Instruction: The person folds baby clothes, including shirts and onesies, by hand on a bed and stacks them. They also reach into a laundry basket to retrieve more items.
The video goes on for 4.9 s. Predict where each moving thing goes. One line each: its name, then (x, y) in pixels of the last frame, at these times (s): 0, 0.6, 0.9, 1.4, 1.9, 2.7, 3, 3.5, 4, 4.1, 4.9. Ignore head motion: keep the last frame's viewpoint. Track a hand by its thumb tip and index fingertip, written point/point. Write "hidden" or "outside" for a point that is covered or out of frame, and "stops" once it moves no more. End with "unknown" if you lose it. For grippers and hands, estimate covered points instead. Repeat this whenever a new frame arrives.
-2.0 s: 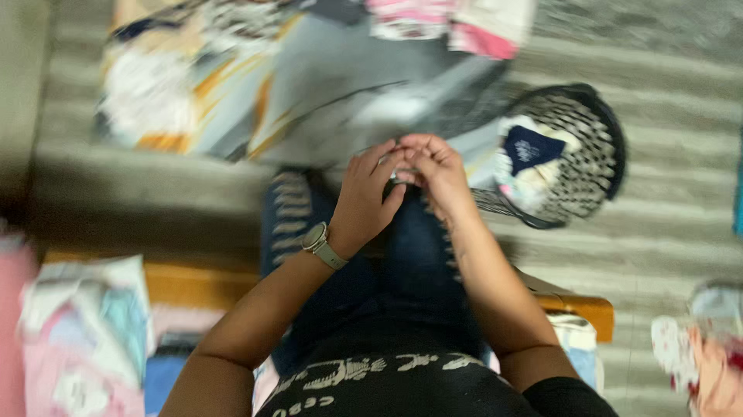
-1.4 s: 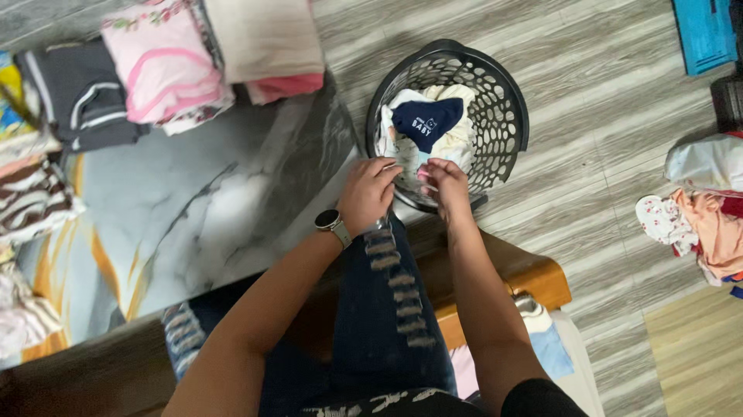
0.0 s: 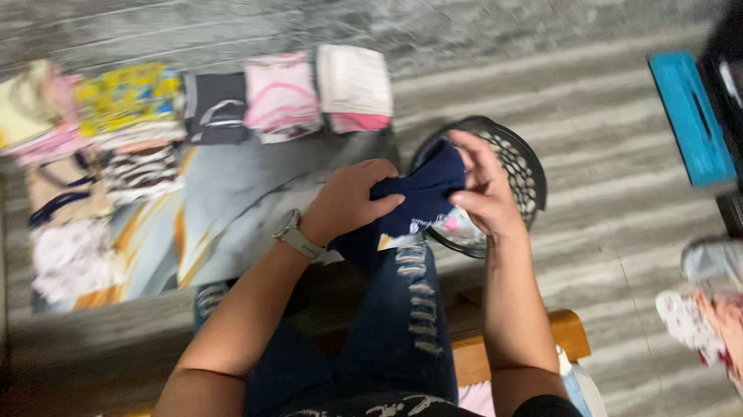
navy baby shorts: (420, 195) (311, 223) (307, 228) (281, 173) (311, 256) (327, 263) (297, 195) (325, 228) (321, 250) (327, 231) (318, 242)
left hand: (399, 200)/(393, 178) (254, 228)/(263, 219) (252, 231)/(249, 218) (216, 197)/(215, 185) (256, 235)/(252, 225) (266, 250)/(265, 244) (249, 230)/(245, 222) (271, 271)/(266, 254) (312, 244)/(313, 227) (305, 241)/(301, 224) (309, 241)/(307, 215)
right hand: (450, 197)/(457, 147) (358, 200)/(333, 197) (359, 204)/(344, 202) (346, 177)/(359, 171) (360, 212)/(345, 202) (354, 227)/(358, 214) (352, 207)/(350, 196) (354, 186)/(350, 176) (341, 211)/(326, 182) (345, 213)/(340, 192) (326, 228)/(305, 194)

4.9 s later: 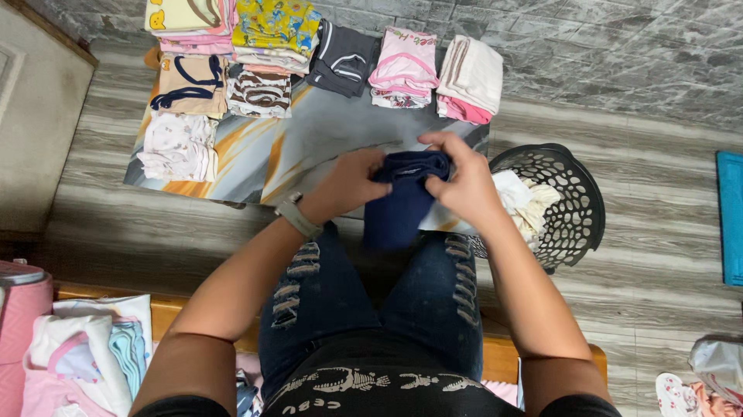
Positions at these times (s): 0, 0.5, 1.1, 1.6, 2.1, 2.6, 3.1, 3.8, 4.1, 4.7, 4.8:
navy baby shorts: (402, 197) (379, 187) (377, 190) (388, 176) (392, 178) (393, 177) (390, 185) (403, 200) (396, 166) (385, 186) (385, 184)
left hand: (394, 193)/(400, 169) (363, 222)/(373, 210) (348, 167)/(346, 163) (351, 180)/(355, 166) (348, 179)/(354, 170) (355, 181)/(357, 175) (398, 239)/(400, 198) (402, 191)/(398, 178) (368, 200)/(378, 191) (367, 198)/(359, 188) (367, 195)/(358, 184)
right hand: (426, 183)/(421, 144) (401, 235)/(390, 221) (403, 235)/(389, 222) (427, 211)/(412, 191) (433, 211)/(424, 203) (418, 219)/(418, 203) (418, 241)/(414, 206) (419, 199)/(415, 182) (405, 202)/(416, 194) (400, 190)/(410, 181) (400, 189)/(409, 181)

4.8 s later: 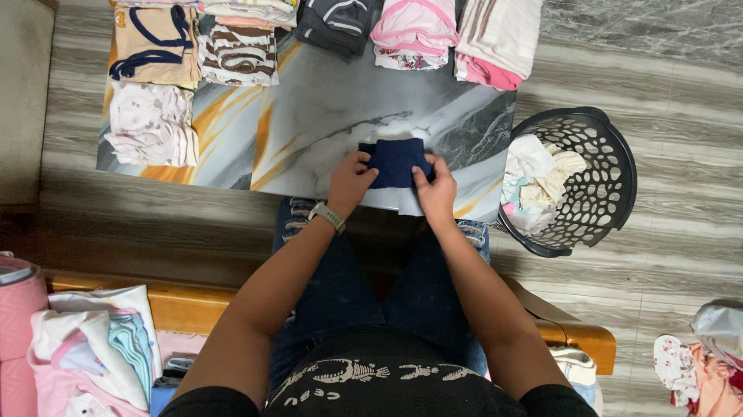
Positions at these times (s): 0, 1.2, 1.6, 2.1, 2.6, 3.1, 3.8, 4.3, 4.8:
navy baby shorts: (396, 162) (249, 72) (229, 44) (240, 53) (232, 31) stops
bundle of white and pastel baby clothes: (537, 180) (537, 180) (537, 180) (537, 180) (537, 180) (537, 180) (493, 187) (487, 189) (533, 190)
left hand: (376, 171)/(366, 159) (255, 83)/(238, 61) (217, 47)/(200, 49) (217, 44)/(197, 47) (424, 147)/(431, 130) (493, 199)/(500, 196) (504, 194)/(507, 192) (502, 194)/(504, 194) (496, 188)/(502, 186)
right hand: (413, 168)/(423, 158) (301, 96)/(298, 81) (261, 42)/(266, 26) (284, 63)/(294, 54) (448, 144)/(451, 139) (472, 214)/(474, 214) (480, 215)/(475, 218) (481, 210)/(467, 210) (518, 213)/(535, 220)

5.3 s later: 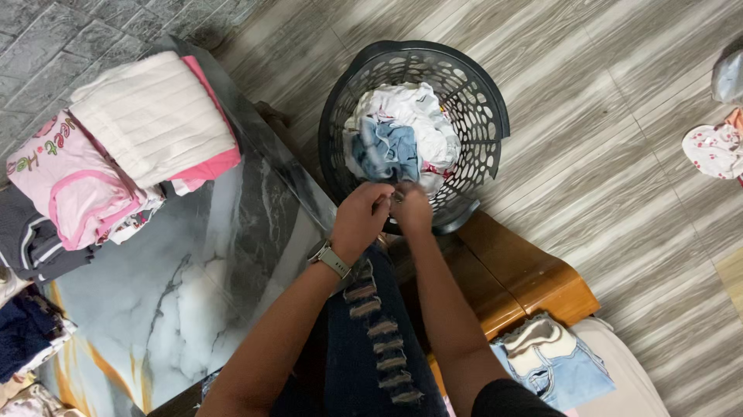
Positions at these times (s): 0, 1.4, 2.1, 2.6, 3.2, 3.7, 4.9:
light blue patterned onesie: (387, 151) (310, 234) (274, 339) (274, 349) (258, 364) (271, 393) (261, 360)
left hand: (388, 199)/(389, 189) (283, 258)/(267, 219) (278, 388)/(256, 346) (212, 347)/(217, 329) (203, 383)/(217, 356) outside/(212, 413) (221, 385)/(214, 340)
right hand: (388, 199)/(397, 190) (378, 214)/(375, 206) (271, 315)/(277, 304) (278, 333)/(268, 317) (291, 349)/(284, 345) (269, 336)/(253, 314) (279, 310)/(266, 299)

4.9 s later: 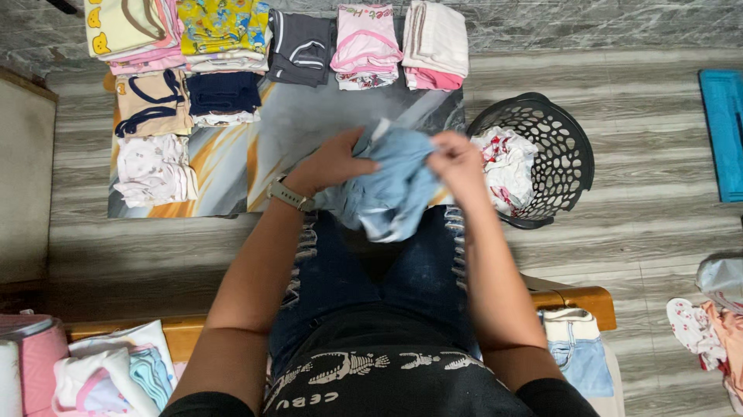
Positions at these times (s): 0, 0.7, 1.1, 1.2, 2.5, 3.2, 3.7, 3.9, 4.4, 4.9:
light blue patterned onesie: (389, 183) (375, 163) (389, 152) (389, 159) (405, 158) (380, 123) (390, 104) (383, 163) (358, 164) (347, 157)
left hand: (375, 166)/(385, 143) (351, 122)/(362, 128) (339, 128)/(350, 126) (344, 121)/(351, 121) (399, 141)/(391, 120) (313, 88)/(318, 85) (320, 118)/(330, 111) (339, 172)/(353, 165) (310, 144)/(320, 132) (294, 124)/(321, 117)
right hand: (428, 158)/(427, 146) (408, 165)/(411, 144) (446, 136)/(446, 129) (436, 134)/(439, 127) (423, 128)/(424, 120) (581, 72)/(569, 71) (554, 94)/(539, 91) (507, 125)/(493, 125) (444, 122)/(442, 124) (410, 123)/(407, 127)

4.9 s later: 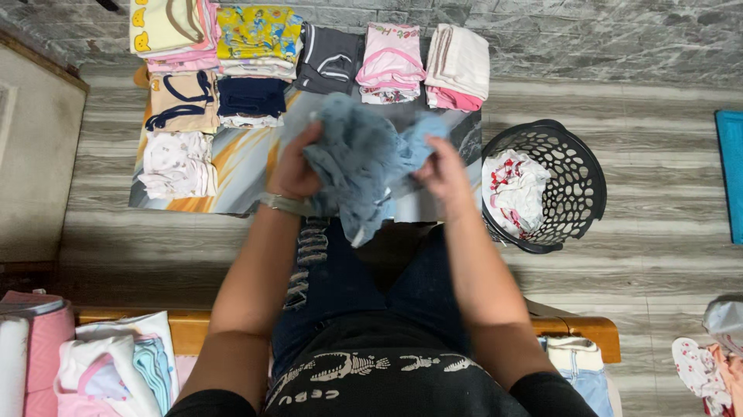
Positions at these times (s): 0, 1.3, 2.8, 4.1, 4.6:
light blue patterned onesie: (363, 160) (390, 172) (397, 172) (411, 177) (405, 182)
left hand: (317, 124)/(342, 119) (356, 171)/(344, 161) (275, 110)/(271, 118) (371, 150)/(377, 144) (390, 168)/(379, 127)
right hand: (426, 133)/(423, 137) (442, 177)/(443, 173) (505, 152)/(510, 148) (381, 159)/(395, 154) (409, 148)/(411, 143)

